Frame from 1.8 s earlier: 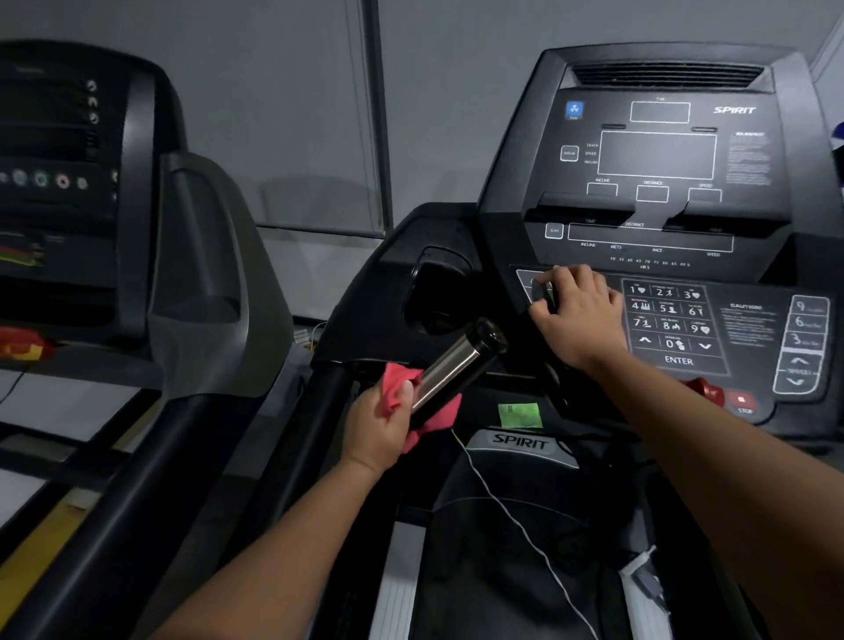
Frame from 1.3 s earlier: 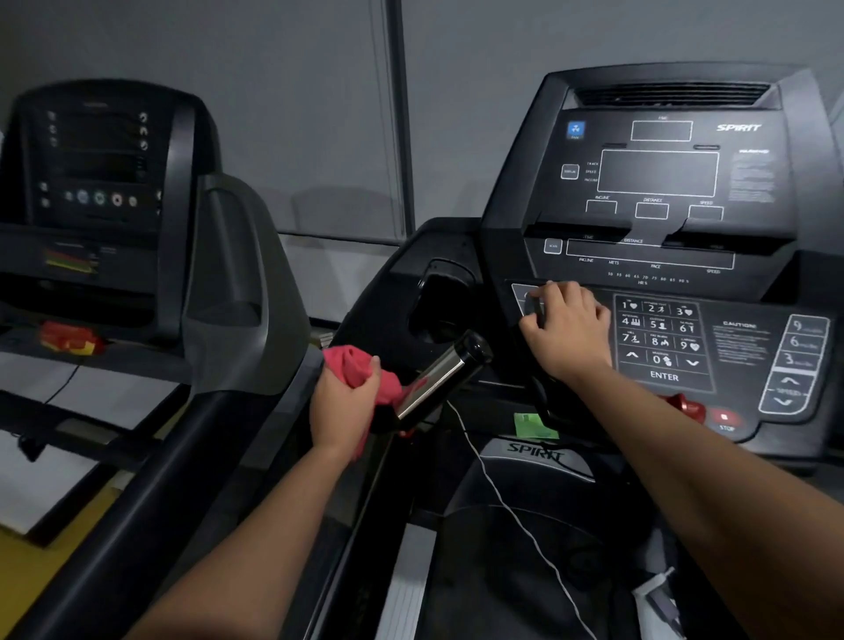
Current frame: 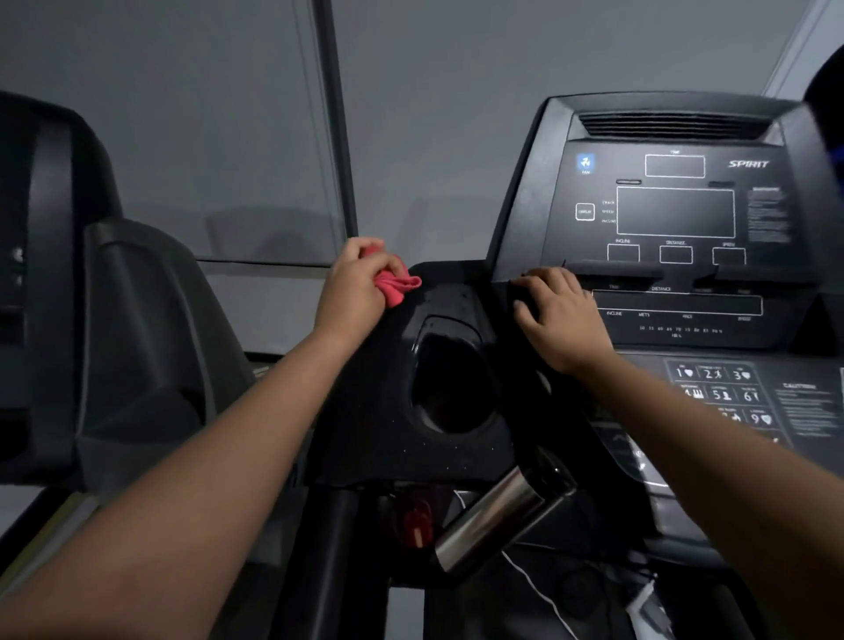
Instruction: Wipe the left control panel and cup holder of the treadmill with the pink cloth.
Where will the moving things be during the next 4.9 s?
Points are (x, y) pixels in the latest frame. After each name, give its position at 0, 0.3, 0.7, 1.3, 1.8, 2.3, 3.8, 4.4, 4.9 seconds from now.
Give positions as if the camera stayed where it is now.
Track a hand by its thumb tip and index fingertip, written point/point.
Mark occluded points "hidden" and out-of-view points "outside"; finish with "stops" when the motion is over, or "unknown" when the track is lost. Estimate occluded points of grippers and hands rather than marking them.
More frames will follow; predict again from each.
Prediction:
pink cloth: (392, 280) (443, 266) (438, 295) (439, 292) (437, 292) (429, 296) (482, 328) (516, 321) (546, 376)
left hand: (381, 285)/(399, 280) (443, 272)/(447, 266) (458, 302)/(463, 277) (445, 320)/(454, 301) (449, 318)/(459, 297) (434, 292)/(436, 273) (474, 275)/(476, 288) (527, 313)/(519, 308) (568, 380)/(557, 369)
right hand: (516, 301)/(514, 283) (518, 300)/(513, 282) (516, 297)/(513, 285) (515, 296)/(513, 277) (513, 297)/(512, 280) (515, 297)/(515, 281) (517, 297)/(518, 282) (564, 279)/(540, 276) (569, 276)/(545, 282)

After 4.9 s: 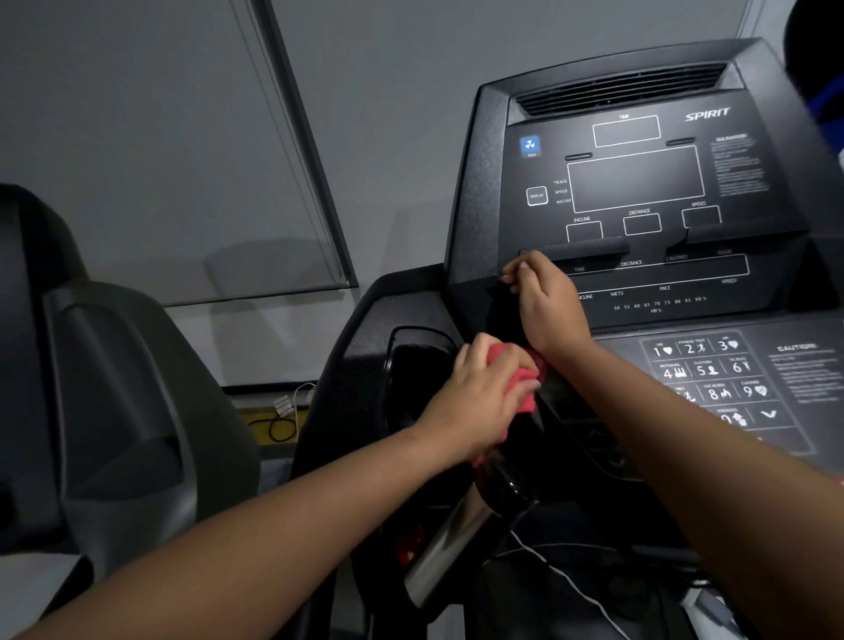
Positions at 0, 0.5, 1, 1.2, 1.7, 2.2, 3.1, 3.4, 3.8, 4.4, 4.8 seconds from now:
pink cloth: (512, 376) (411, 273) (382, 307) (394, 302) (373, 322) (391, 314) (394, 317) (361, 320) (397, 323) (370, 319) (387, 312)
left hand: (533, 378)/(524, 367) (416, 280)/(411, 263) (391, 319)/(384, 312) (420, 338)/(428, 331) (383, 348)/(384, 328) (407, 347)/(423, 336) (411, 349)/(428, 344) (363, 362)/(389, 340) (423, 346)/(433, 347) (390, 355)/(407, 341) (406, 341)/(417, 337)

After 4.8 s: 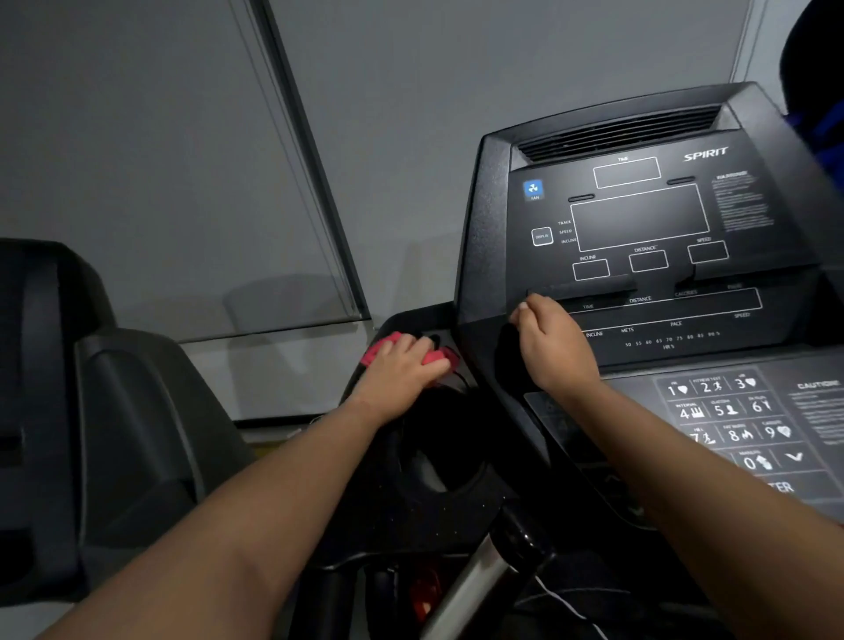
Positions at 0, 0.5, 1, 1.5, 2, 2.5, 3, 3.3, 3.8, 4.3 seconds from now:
pink cloth: (398, 351) (400, 355) (374, 374) (381, 355) (387, 334) (366, 369) (389, 335) (372, 357) (398, 333) (390, 352)
left hand: (418, 380)/(428, 375) (424, 376)/(438, 361) (393, 376)/(379, 366) (409, 366)/(396, 359) (397, 315)/(390, 312) (362, 333)/(352, 341) (418, 340)/(407, 330) (383, 349)/(367, 341) (440, 346)/(427, 345) (408, 367)/(395, 346)

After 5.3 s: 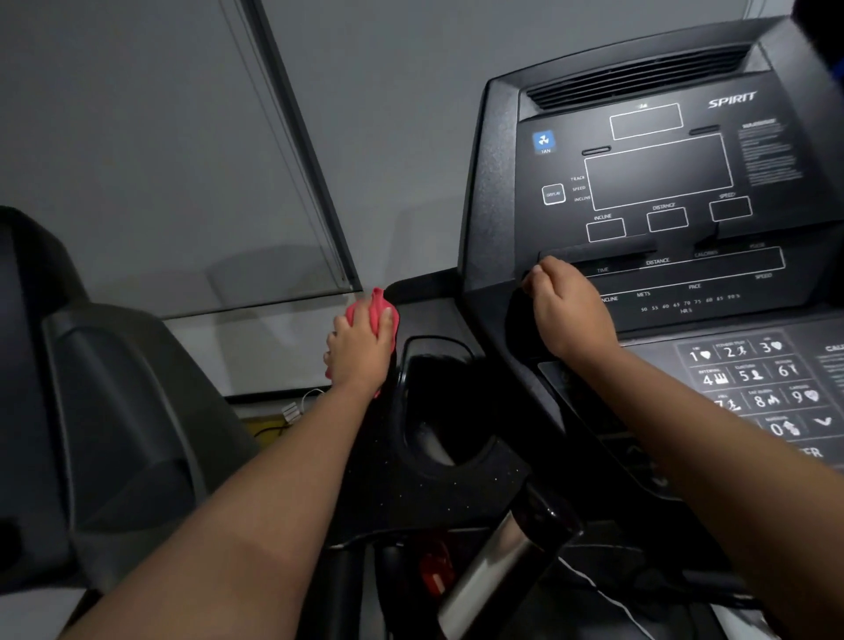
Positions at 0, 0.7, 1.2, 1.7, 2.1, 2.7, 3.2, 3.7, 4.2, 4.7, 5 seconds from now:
pink cloth: (373, 323) (377, 339) (364, 378) (362, 358) (361, 389) (357, 369) (361, 390) (359, 406) (354, 377) (346, 444) (338, 405)
left hand: (384, 310)/(366, 299) (413, 339)/(386, 299) (400, 380)/(358, 342) (404, 346)/(350, 324) (406, 392)/(359, 354) (401, 356)/(341, 342) (404, 382)/(352, 351) (400, 403)/(363, 367) (397, 367)/(340, 346) (385, 436)/(342, 403) (367, 392)/(322, 389)
right hand: (537, 265)/(535, 290) (537, 264)/(534, 290) (537, 266)/(533, 289) (538, 266)/(534, 291) (537, 271)/(531, 293) (535, 272)/(533, 296) (539, 273)/(539, 300) (540, 272)/(537, 299) (541, 275)/(540, 299) (535, 273)/(540, 297) (523, 295)/(531, 297)

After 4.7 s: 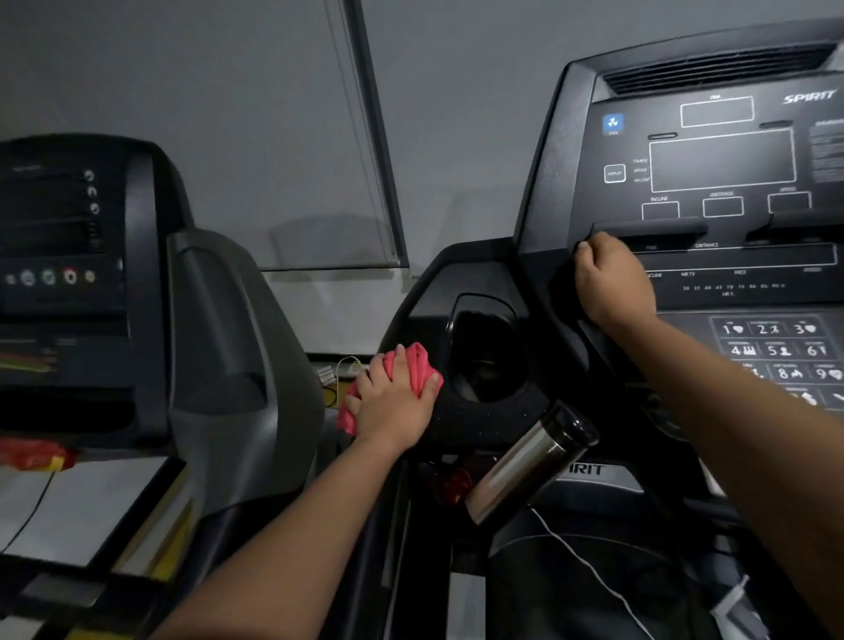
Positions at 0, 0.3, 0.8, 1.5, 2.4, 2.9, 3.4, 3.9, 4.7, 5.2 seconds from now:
pink cloth: (396, 373) (390, 344) (392, 382) (402, 380) (418, 388) (438, 404) (441, 416) (450, 417) (511, 412) (520, 402)
left hand: (431, 370)/(395, 341) (417, 335)/(377, 329) (426, 378)/(389, 347) (442, 394)/(436, 356) (441, 422)/(440, 383) (451, 431)/(471, 414) (460, 435)/(480, 412) (474, 431)/(494, 408) (533, 431)/(559, 419) (540, 414)/(569, 394)
right hand: (587, 240)/(588, 263) (572, 259)/(579, 264) (546, 275)/(573, 251) (532, 301)/(557, 250) (533, 303)/(558, 252) (535, 301)/(556, 253) (535, 300)/(557, 252) (600, 303)/(599, 297) (602, 298)/(615, 310) (599, 297)/(617, 310)

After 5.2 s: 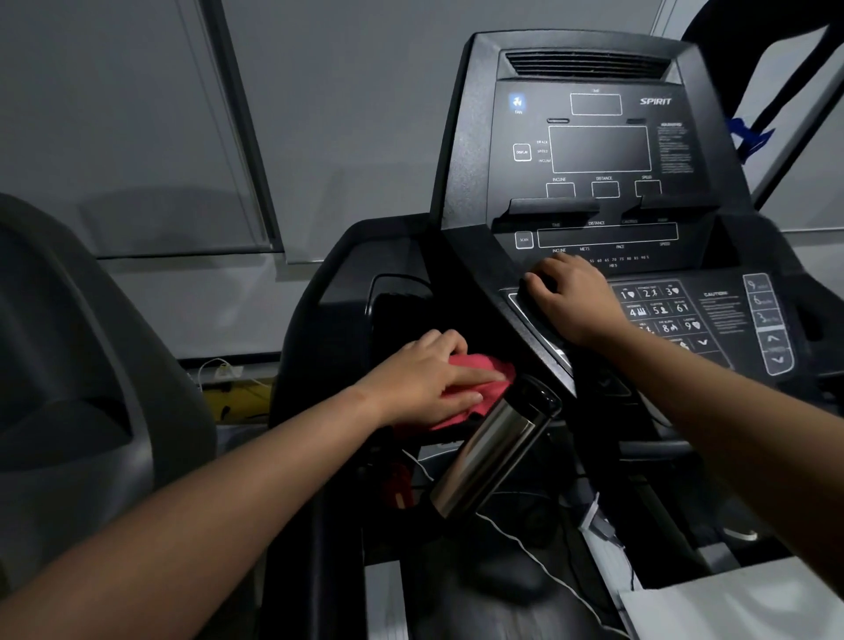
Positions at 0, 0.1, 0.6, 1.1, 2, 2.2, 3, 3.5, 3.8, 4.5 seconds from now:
pink cloth: (459, 383) (461, 391) (447, 393) (440, 412) (453, 383) (466, 378) (459, 379) (405, 403) (339, 353) (387, 400)
left hand: (482, 392)/(504, 368) (485, 401)/(508, 378) (482, 397)/(494, 385) (450, 424)/(474, 408) (464, 381)/(494, 343) (480, 375)/(482, 351) (469, 346)/(454, 346) (435, 396)/(437, 370) (346, 338)/(334, 319) (440, 407)/(412, 392)

